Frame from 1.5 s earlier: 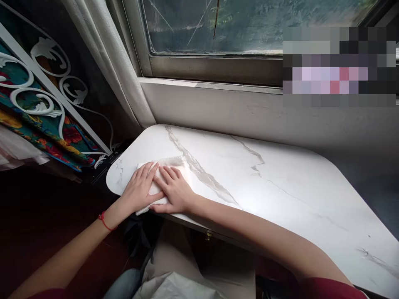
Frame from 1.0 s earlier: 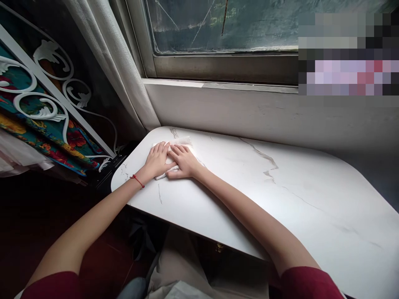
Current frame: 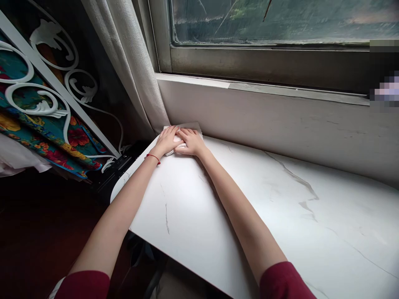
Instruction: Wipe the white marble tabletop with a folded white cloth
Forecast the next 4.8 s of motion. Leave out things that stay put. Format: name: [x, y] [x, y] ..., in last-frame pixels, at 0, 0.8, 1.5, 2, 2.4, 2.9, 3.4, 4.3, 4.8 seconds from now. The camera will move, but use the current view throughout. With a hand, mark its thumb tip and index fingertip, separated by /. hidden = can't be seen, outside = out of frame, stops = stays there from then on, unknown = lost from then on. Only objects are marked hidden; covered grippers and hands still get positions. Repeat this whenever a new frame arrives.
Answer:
folded white cloth: [181, 138] [159, 161] [148, 206] [160, 199] [189, 169] [205, 148] [209, 143] [215, 154] [228, 202]
left hand: [181, 141]/[178, 128] [163, 164]/[157, 147] [155, 219]/[144, 191] [166, 208]/[153, 183] [192, 175]/[180, 154] [208, 152]/[198, 136] [210, 146]/[203, 131] [213, 161]/[210, 142] [216, 211]/[223, 184]
right hand: [175, 150]/[175, 133] [156, 180]/[155, 156] [148, 250]/[140, 204] [161, 234]/[151, 198] [185, 192]/[181, 165] [198, 165]/[198, 146] [202, 158]/[204, 140] [207, 174]/[210, 152] [205, 228]/[217, 195]

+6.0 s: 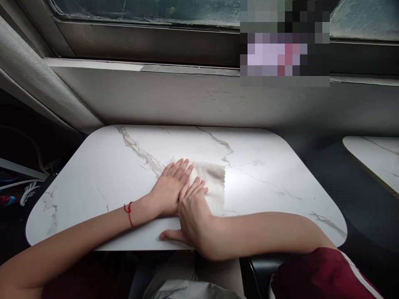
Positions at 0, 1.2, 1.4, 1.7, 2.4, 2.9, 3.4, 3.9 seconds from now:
folded white cloth: [199, 188] [196, 136] [196, 137] [201, 147] [252, 215] [257, 211] [248, 157] [248, 139]
left hand: [188, 187]/[192, 167] [200, 141]/[190, 125] [199, 142]/[191, 127] [204, 152]/[193, 136] [248, 219]/[249, 192] [255, 218]/[252, 178] [247, 155]/[243, 140] [246, 134]/[243, 129]
right hand: [160, 240]/[182, 188] [190, 157]/[188, 137] [189, 156]/[187, 136] [200, 150]/[193, 145] [251, 212]/[242, 193] [257, 213]/[243, 192] [252, 156]/[237, 148] [251, 137]/[239, 131]

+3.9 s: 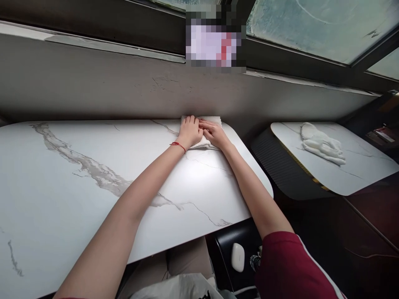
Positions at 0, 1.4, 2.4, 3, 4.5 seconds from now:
folded white cloth: [201, 133] [232, 150] [238, 191] [209, 154] [191, 160]
left hand: [199, 128]/[197, 124] [232, 146]/[229, 139] [237, 191]/[232, 170] [208, 150]/[205, 141] [187, 157]/[185, 144]
right hand: [204, 131]/[194, 126] [236, 150]/[226, 140] [238, 195]/[227, 176] [211, 152]/[201, 143] [192, 156]/[183, 149]

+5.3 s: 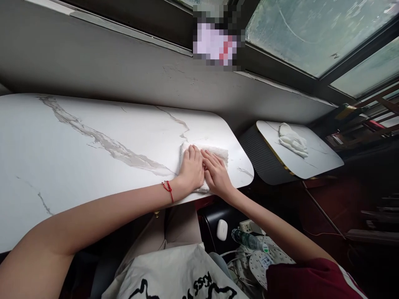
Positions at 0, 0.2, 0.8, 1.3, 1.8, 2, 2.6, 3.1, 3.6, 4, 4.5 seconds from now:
folded white cloth: [204, 168] [197, 155] [168, 124] [159, 117] [166, 136] [171, 151] [170, 178] [145, 146] [123, 125] [111, 120] [105, 117]
left hand: [202, 166]/[198, 149] [195, 153]/[191, 139] [167, 123]/[161, 112] [158, 117]/[152, 108] [160, 138]/[158, 124] [163, 153]/[163, 137] [161, 183]/[163, 162] [137, 149]/[136, 133] [120, 129]/[112, 115] [111, 125]/[99, 111] [104, 123]/[94, 109]
right hand: [206, 169]/[196, 157] [199, 155]/[190, 146] [169, 124]/[161, 118] [162, 115]/[152, 111] [167, 138]/[157, 129] [172, 153]/[162, 140] [166, 197]/[156, 173] [140, 151]/[134, 137] [124, 127]/[114, 120] [114, 122]/[102, 115] [109, 118]/[96, 113]

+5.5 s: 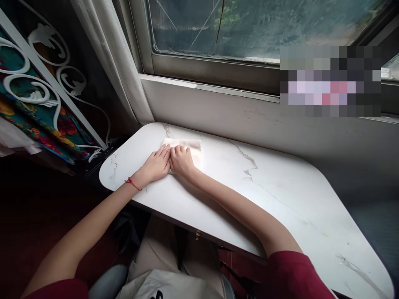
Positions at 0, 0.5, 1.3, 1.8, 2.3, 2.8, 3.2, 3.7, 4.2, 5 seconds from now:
folded white cloth: [181, 155] [159, 175] [135, 158] [164, 135] [176, 133] [179, 136] [187, 154] [211, 209] [213, 192] [215, 140]
left hand: [169, 161]/[172, 149] [144, 194]/[147, 174] [133, 163]/[127, 152] [160, 136]/[158, 128] [171, 134]/[170, 127] [174, 136]/[175, 134] [184, 152]/[186, 152] [208, 209]/[210, 201] [212, 192]/[212, 183] [214, 141]/[215, 138]
right hand: [171, 158]/[172, 152] [145, 185]/[147, 172] [136, 165]/[128, 158] [162, 138]/[157, 133] [174, 136]/[169, 131] [177, 140]/[174, 135] [186, 158]/[182, 150] [211, 220]/[202, 197] [216, 198]/[204, 179] [217, 144]/[211, 138]

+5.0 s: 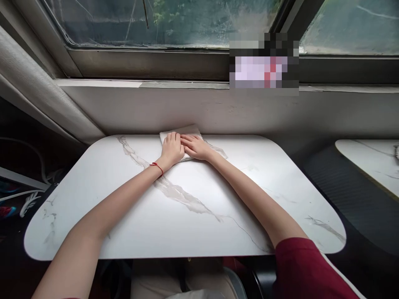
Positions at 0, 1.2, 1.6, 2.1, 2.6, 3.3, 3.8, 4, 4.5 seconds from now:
folded white cloth: [181, 143] [237, 195] [250, 207] [225, 172] [217, 145] [249, 142] [265, 145] [266, 151] [254, 177]
left hand: [180, 145]/[181, 140] [228, 197]/[234, 182] [234, 209]/[242, 193] [220, 176]/[222, 162] [216, 148]/[216, 138] [250, 144]/[247, 138] [262, 147]/[262, 139] [261, 153]/[262, 144] [245, 177]/[250, 163]
right hand: [184, 147]/[176, 141] [232, 210]/[227, 188] [234, 221]/[234, 199] [224, 182]/[218, 167] [219, 152]/[213, 142] [254, 146]/[246, 139] [266, 150]/[258, 142] [263, 157]/[256, 150] [259, 171]/[252, 177]

